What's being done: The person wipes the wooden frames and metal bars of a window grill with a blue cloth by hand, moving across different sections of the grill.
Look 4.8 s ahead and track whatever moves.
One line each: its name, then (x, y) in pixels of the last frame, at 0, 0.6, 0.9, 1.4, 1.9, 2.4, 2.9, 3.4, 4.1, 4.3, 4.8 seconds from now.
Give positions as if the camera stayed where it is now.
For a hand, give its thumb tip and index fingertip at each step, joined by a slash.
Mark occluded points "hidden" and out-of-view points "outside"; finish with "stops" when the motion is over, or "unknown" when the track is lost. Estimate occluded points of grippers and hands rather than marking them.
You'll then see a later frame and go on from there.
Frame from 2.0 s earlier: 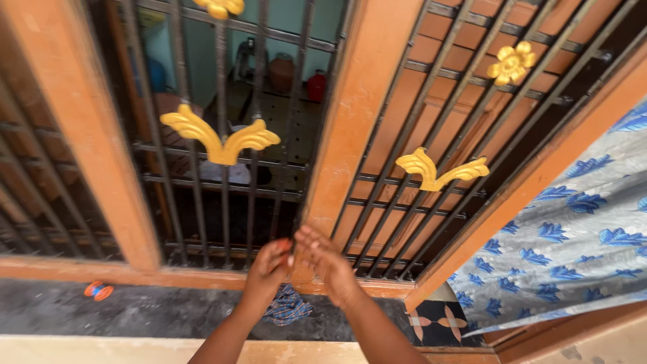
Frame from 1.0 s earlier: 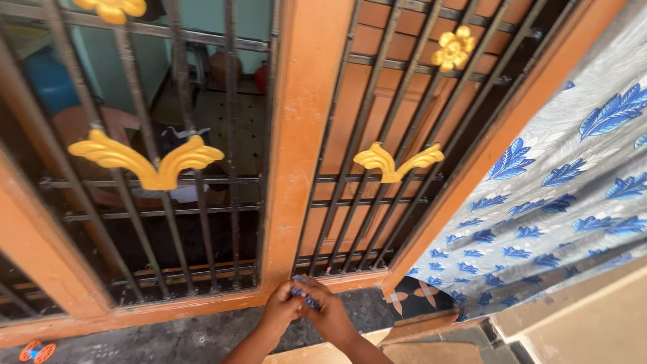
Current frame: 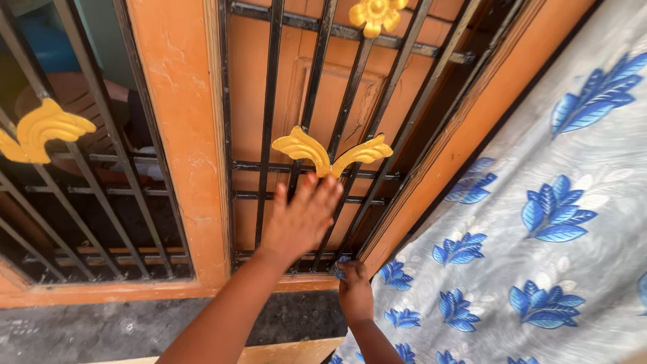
blue checked cloth: (342, 268) (349, 279) (358, 266) (361, 276) (357, 277) (350, 270) (356, 267) (355, 266) (356, 272) (358, 267) (343, 281)
left hand: (330, 219)/(337, 185) (334, 214)/(347, 191) (346, 215)/(357, 191) stops
right hand: (343, 277)/(341, 264) (357, 292)/(352, 268) (363, 275)/(365, 264) (353, 296)/(360, 271) (361, 291)/(357, 276) (341, 289)/(343, 276) (352, 279)/(364, 268) (343, 281)/(342, 273) (348, 288)/(343, 267) (346, 281)/(344, 271) (346, 294)/(340, 281)

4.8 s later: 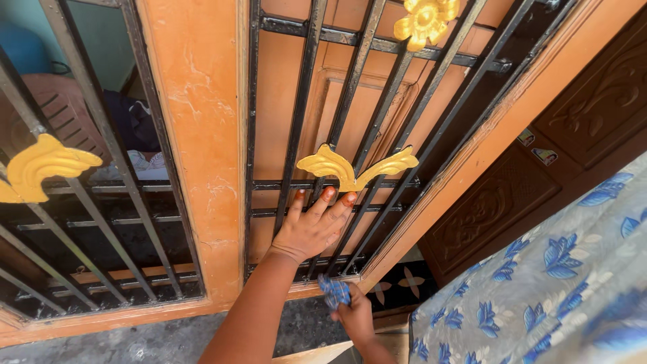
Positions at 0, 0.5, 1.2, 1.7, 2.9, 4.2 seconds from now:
blue checked cloth: (335, 291) (326, 284) (332, 284) (316, 292) (323, 282) (326, 284)
right hand: (338, 304)/(332, 290) (323, 304)/(318, 275) (319, 296)/(315, 272) (329, 306)/(326, 296) (318, 301)/(315, 273) (319, 302)/(317, 270)

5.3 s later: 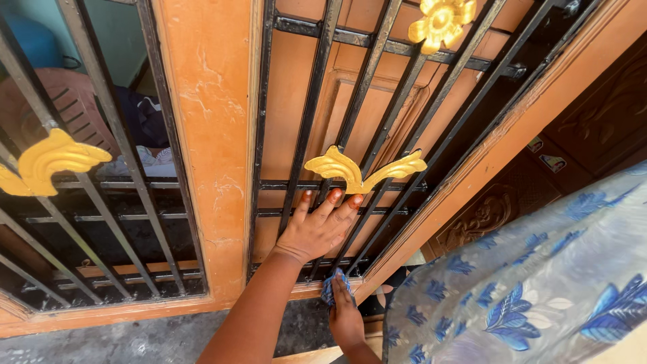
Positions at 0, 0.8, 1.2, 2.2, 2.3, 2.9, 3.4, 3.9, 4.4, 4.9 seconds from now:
blue checked cloth: (335, 287) (339, 282) (354, 283) (355, 268) (354, 268) (367, 275) (341, 290) (322, 297) (321, 286) (316, 284)
left hand: (348, 227)/(356, 205) (347, 224)/(355, 205) (347, 223)/(354, 203) (351, 219)/(358, 199) (348, 219)/(362, 195) (397, 362)/(409, 321) outside/(446, 330) (435, 355)/(433, 290) (349, 222)/(369, 183) (349, 216)/(365, 184)
right hand: (336, 307)/(334, 276) (340, 298)/(336, 270) (357, 291)/(361, 277) (350, 283)/(357, 260) (354, 278)/(355, 263) (368, 290)/(364, 270) (343, 302)/(337, 282) (328, 310)/(319, 289) (323, 308)/(323, 273) (318, 307)/(323, 271)

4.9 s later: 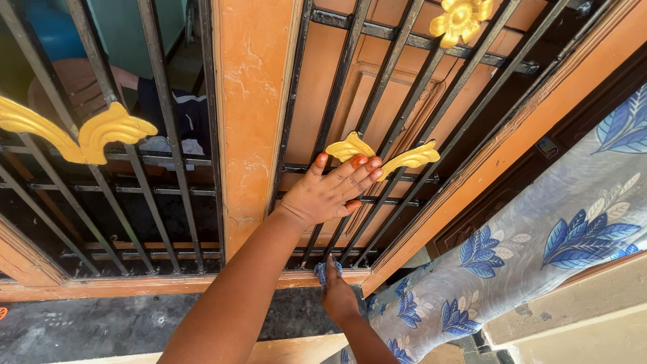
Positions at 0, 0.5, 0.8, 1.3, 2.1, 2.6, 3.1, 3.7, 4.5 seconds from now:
blue checked cloth: (327, 271) (326, 285) (310, 285) (309, 265) (306, 270) (306, 270) (306, 269) (302, 262) (304, 262)
left hand: (363, 201)/(380, 170) (348, 196)/(370, 174) (344, 193)/(369, 174) (341, 191)/(367, 173) (340, 191)/(365, 172) (340, 191)/(364, 173) (343, 190)/(366, 173) stops
right hand: (328, 293)/(334, 259) (330, 305)/(317, 279) (327, 295)/(305, 279) (310, 286)/(314, 258) (316, 291)/(314, 269) (319, 286)/(317, 261) (319, 278)/(314, 259) (306, 284)/(298, 260) (299, 277)/(293, 255)

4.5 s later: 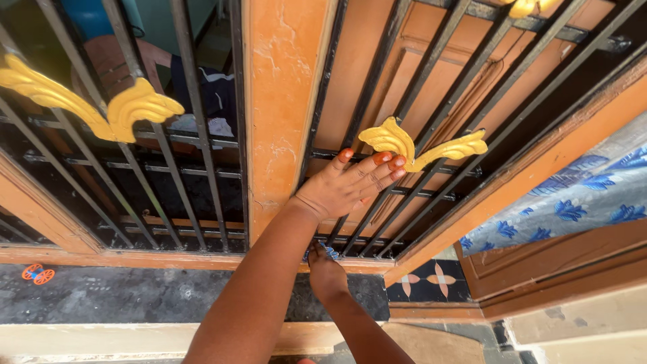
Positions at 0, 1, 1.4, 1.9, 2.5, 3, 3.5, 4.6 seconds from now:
blue checked cloth: (323, 252) (319, 273) (314, 258) (313, 262) (327, 257) (327, 234) hidden (322, 249)
right hand: (318, 266)/(313, 243) (331, 296)/(316, 285) (294, 283)/(293, 270) (287, 285)/(292, 277) (304, 282)/(308, 259) (308, 261)/(307, 249) (298, 257)/(302, 255) (313, 269)/(308, 265)

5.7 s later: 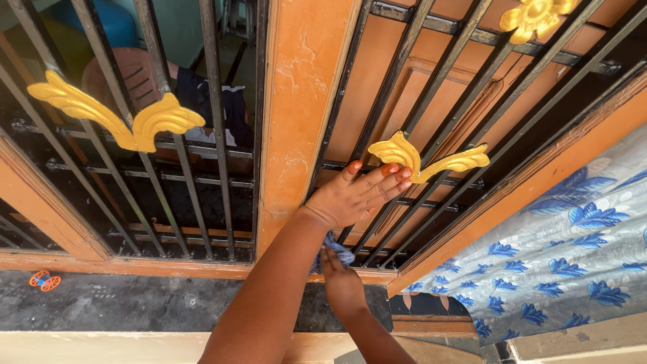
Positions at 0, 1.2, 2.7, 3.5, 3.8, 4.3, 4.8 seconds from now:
blue checked cloth: (335, 253) (340, 257) (358, 256) (400, 250) (396, 252) (381, 286) (399, 263)
right hand: (337, 276)/(326, 250) (352, 266)/(348, 243) (369, 272)/(366, 257) (388, 261)/(385, 248) (381, 261)/(383, 245) (382, 289)/(393, 285) (383, 275)/(386, 251)

